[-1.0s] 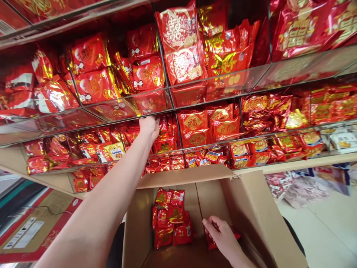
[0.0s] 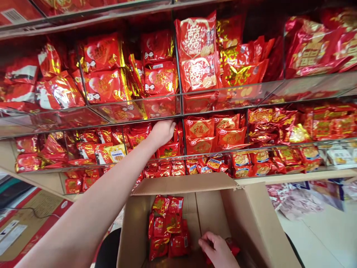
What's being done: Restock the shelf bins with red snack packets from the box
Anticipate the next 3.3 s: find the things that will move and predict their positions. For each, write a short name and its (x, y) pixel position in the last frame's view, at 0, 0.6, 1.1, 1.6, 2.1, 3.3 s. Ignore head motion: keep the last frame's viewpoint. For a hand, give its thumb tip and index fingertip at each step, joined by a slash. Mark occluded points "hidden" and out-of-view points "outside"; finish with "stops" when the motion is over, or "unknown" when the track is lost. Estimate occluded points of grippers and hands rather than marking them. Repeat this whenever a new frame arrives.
red and gold snack packet: hidden hidden hidden hidden (189, 248) (181, 227)
left hand: (174, 125)/(173, 125) (176, 135)/(169, 124) (177, 149)/(179, 132) unknown

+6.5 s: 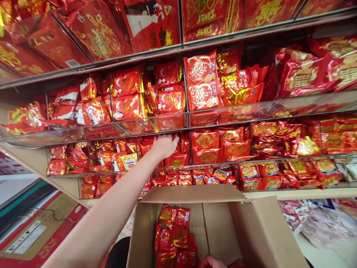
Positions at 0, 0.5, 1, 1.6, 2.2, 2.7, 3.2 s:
red and gold snack packet: (237, 264) (222, 262) (207, 261) (194, 254) (190, 259) (194, 256) (165, 244)
left hand: (181, 138)/(177, 137) (182, 152)/(183, 141) outside/(194, 241) (188, 229)/(188, 228) (185, 226)/(186, 240) (187, 238)/(190, 238) (172, 227)/(163, 215)

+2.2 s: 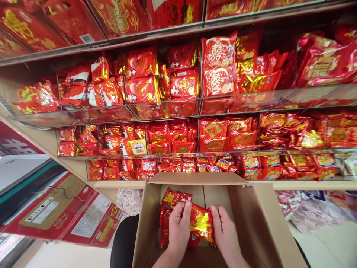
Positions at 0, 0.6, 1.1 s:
red and gold snack packet: (201, 223) (203, 222) (180, 210)
left hand: (190, 203)/(190, 215) (192, 213)/(193, 214) (179, 203)/(169, 194)

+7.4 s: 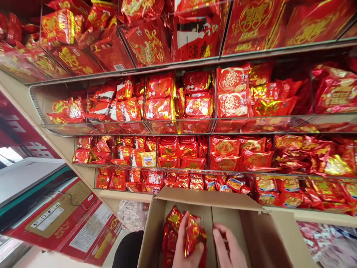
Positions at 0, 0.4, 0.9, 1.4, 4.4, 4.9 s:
red and gold snack packet: (195, 236) (202, 229) (205, 236) (202, 255) hidden hidden
left hand: (200, 239)/(189, 213) (206, 234)/(194, 209) (192, 218)/(196, 231) (196, 233)/(199, 244) (193, 264)/(201, 260) unknown
right hand: (214, 228)/(213, 225) (216, 220)/(214, 227) (221, 224)/(219, 229) (212, 240)/(209, 228) (192, 249)/(190, 235) (195, 256)/(194, 242)

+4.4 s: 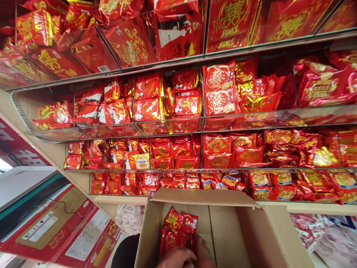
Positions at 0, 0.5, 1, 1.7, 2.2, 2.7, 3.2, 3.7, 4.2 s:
red and gold snack packet: (189, 223) (189, 223) (211, 254) (202, 237) (195, 242) (205, 241) (205, 246) (205, 247) (207, 224)
right hand: (190, 252)/(189, 238) (194, 259)/(192, 245) (210, 244)/(216, 251) (211, 228)/(212, 241) (204, 240)/(203, 238) (214, 222)/(215, 235) (214, 226)/(213, 235) (214, 225)/(215, 239) (214, 223)/(212, 226)

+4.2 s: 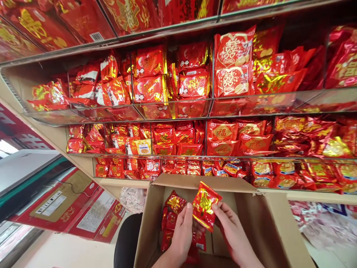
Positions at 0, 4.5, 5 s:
red and gold snack packet: (199, 240) hidden (198, 217)
left hand: (190, 202)/(198, 208) (203, 234)/(205, 227) (198, 215)/(196, 213)

